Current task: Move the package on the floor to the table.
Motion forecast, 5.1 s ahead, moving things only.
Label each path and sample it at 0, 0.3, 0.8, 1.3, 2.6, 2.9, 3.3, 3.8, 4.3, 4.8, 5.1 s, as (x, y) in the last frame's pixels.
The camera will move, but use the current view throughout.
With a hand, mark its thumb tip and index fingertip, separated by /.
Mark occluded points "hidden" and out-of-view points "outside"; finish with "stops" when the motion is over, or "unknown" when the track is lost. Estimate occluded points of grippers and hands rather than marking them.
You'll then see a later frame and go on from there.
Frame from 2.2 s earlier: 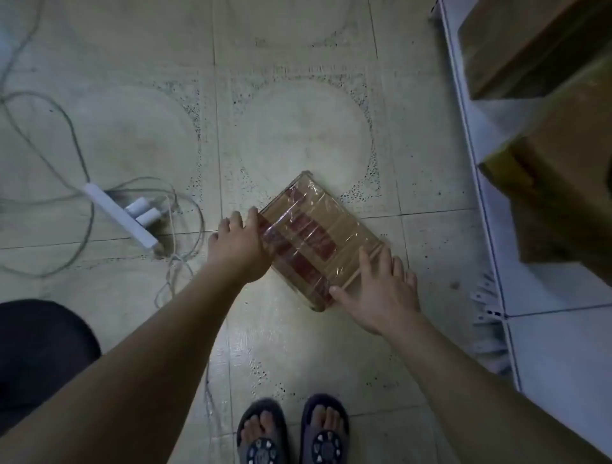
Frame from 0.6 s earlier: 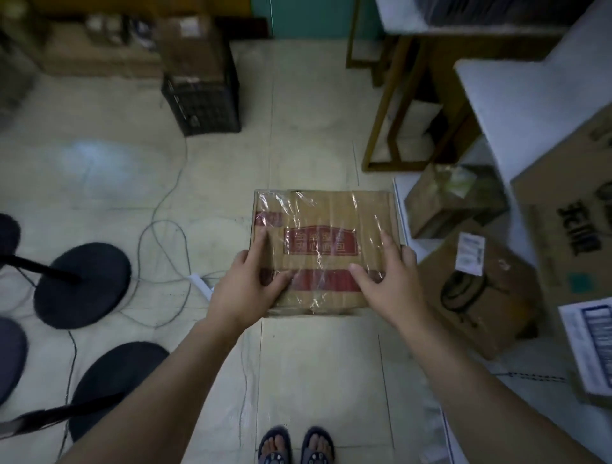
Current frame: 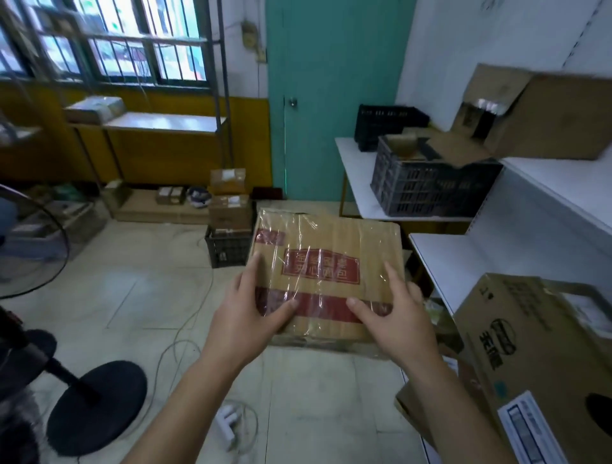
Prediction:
taped cardboard package with red print: (325, 277) (319, 253) (347, 200) (328, 165) (316, 117) (317, 111) (342, 114) (369, 125) (376, 136) (375, 149) (376, 150)
left hand: (295, 304)/(255, 249) (290, 277)/(248, 225) (327, 216)/(297, 182) (311, 178)/(285, 154) (304, 121)/(292, 108) (307, 115)/(299, 103) (331, 115)/(330, 104) (358, 124)/(364, 116) (367, 135)/(376, 130) (368, 145)/(378, 143) (368, 146)/(378, 144)
right hand: (350, 301)/(391, 260) (346, 274)/(388, 237) (364, 221)/(394, 192) (342, 181)/(365, 159) (323, 125)/(338, 119) (323, 118)/(339, 114) (343, 121)/(362, 119) (366, 131)/(383, 134) (369, 138)/(384, 144) (372, 148)/(388, 158) (375, 151)/(387, 159)

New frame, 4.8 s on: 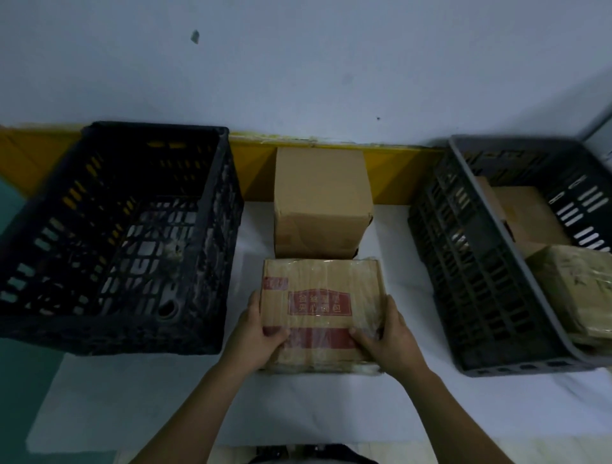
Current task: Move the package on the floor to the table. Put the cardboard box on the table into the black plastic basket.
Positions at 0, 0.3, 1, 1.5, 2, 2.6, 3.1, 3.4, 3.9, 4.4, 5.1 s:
taped cardboard package with red print: (321, 314) (321, 312) (329, 295) (327, 290) (322, 305) (342, 297) (289, 186) (161, 131) (142, 154) (168, 182) (171, 219)
left hand: (291, 330)/(269, 290) (285, 328)/(268, 292) (278, 287)/(272, 287) (277, 319)/(258, 276) (287, 343)/(275, 312) (298, 331)/(280, 295) (260, 286)/(175, 168) (73, 206)/(19, 111) (75, 191)/(48, 135) (114, 212)/(96, 170) (149, 209)/(134, 173)
right hand: (348, 327)/(385, 293) (351, 321)/(381, 296) (399, 289)/(393, 293) (389, 312)/(401, 294) (371, 334)/(387, 324) (407, 319)/(423, 306) (349, 274)/(374, 185) (200, 195)/(235, 111) (142, 202)/(181, 142) (163, 216)/(191, 172) (167, 200)/(196, 178)

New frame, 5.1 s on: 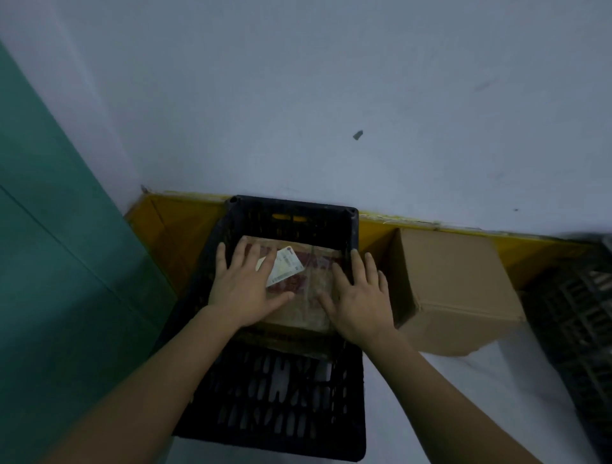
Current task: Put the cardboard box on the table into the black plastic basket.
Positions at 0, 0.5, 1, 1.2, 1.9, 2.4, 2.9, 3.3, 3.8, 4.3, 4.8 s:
taped cardboard package with red print: (290, 292) (262, 288) stops
plain cardboard box with white shipping label: (454, 290) (454, 290) (455, 292) (458, 296) (465, 322) (474, 326) (467, 333) (480, 334) (492, 330) (465, 338) (474, 346)
left hand: (294, 293)/(273, 248) (417, 289)/(402, 245) (464, 328)/(423, 287) (460, 332)/(426, 312) (449, 340)/(406, 303) (472, 312)/(417, 305) (446, 339)/(417, 304) (460, 349)/(426, 309) (493, 329)/(452, 303) (436, 339)/(415, 330) (454, 350)/(421, 337)
right hand: (317, 288)/(334, 261) (454, 297)/(473, 274) (497, 330)/(505, 300) (503, 328)/(508, 325) (514, 346)/(523, 317) (515, 340)/(507, 321) (508, 344)/(527, 321) (521, 349)/(539, 340) (513, 364)/(504, 341) (506, 367)/(535, 336) (526, 353)/(556, 327)

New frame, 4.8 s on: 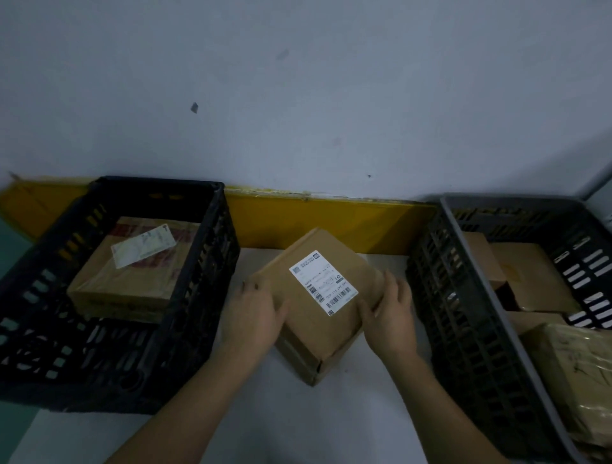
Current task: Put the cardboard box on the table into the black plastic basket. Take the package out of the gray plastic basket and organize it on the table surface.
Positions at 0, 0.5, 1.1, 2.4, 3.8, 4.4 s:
plain cardboard box with white shipping label: (318, 300) (311, 309) (322, 307) (227, 149) (158, 210) (116, 201)
left hand: (290, 304)/(267, 296) (297, 324)/(276, 303) (297, 297)/(267, 281) (114, 175)/(52, 125) (87, 226)/(59, 163) (278, 235)/(269, 178)
right hand: (357, 300)/(387, 276) (358, 294)/(354, 276) (363, 299)/(374, 275) (203, 239)/(246, 172) (102, 221)/(144, 180) (298, 270)/(334, 227)

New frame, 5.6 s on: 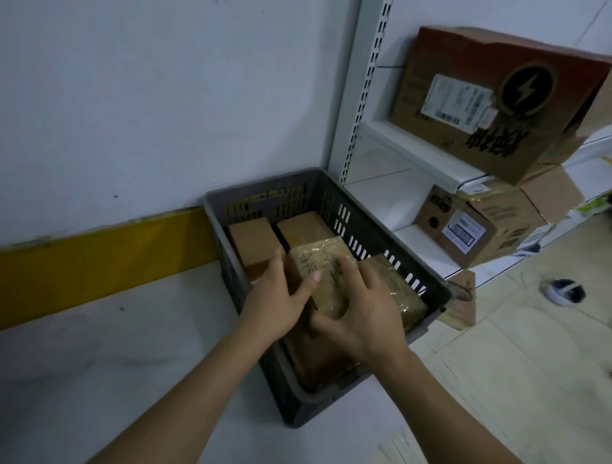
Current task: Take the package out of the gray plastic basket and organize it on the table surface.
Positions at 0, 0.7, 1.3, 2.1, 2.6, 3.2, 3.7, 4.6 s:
small taped package with handwriting: (320, 271) (330, 254) (266, 262) outside (6, 353) (20, 341) (4, 344) (4, 344)
small taped brown package: (396, 290) (374, 294) (351, 236) (91, 329) (89, 321) (82, 313) stops
left hand: (320, 275)/(284, 244) (316, 251)/(274, 236) (232, 263)/(212, 250) outside (0, 356)/outside (46, 345)/(14, 332) (57, 321)/(24, 292) (300, 298)/(269, 258)
right hand: (308, 313)/(339, 257) (363, 263)/(368, 249) (344, 255)/(359, 225) (35, 383)/(89, 306) (46, 361)/(91, 307) (40, 346)/(88, 304) (52, 334)/(98, 291) (297, 307)/(297, 256)

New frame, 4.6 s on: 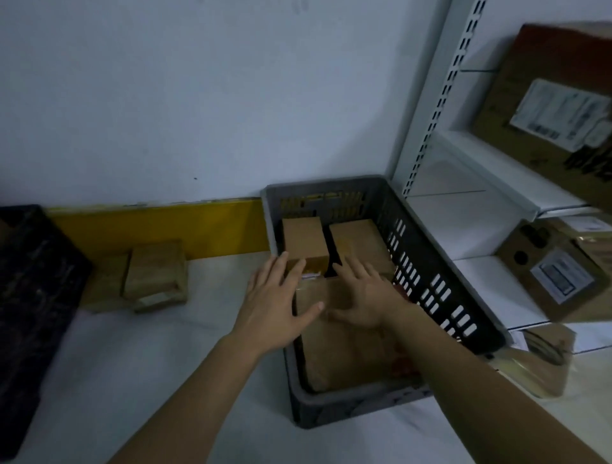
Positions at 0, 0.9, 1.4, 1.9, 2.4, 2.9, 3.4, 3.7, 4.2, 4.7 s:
flat cardboard box with yellow tape patch: (339, 337) (340, 225) (259, 224) (231, 234) (159, 259) (48, 355) (83, 369) (82, 354) (59, 357) (18, 365)
flat plain brown cardboard box: hidden (327, 347) (327, 347) (329, 344) (315, 243) (128, 337) (142, 349) (151, 348) (144, 355) (110, 367)
left hand: (322, 302)/(302, 257) (318, 231)/(301, 199) (229, 233)/(231, 219) (202, 249)/(200, 240) (127, 275)/(132, 267) (13, 353)/(36, 346) (45, 374)/(50, 372) (52, 358)/(46, 353) (95, 355)/(78, 335) (161, 287)/(149, 258)
right hand: (321, 311)/(336, 261) (401, 161)/(393, 144) (323, 336)/(318, 280) (327, 326)/(316, 286) (343, 195)/(368, 175) (201, 268)/(204, 246) (176, 331)/(182, 308) (163, 358)/(187, 312) (163, 353)/(181, 313) (174, 288)/(208, 255)

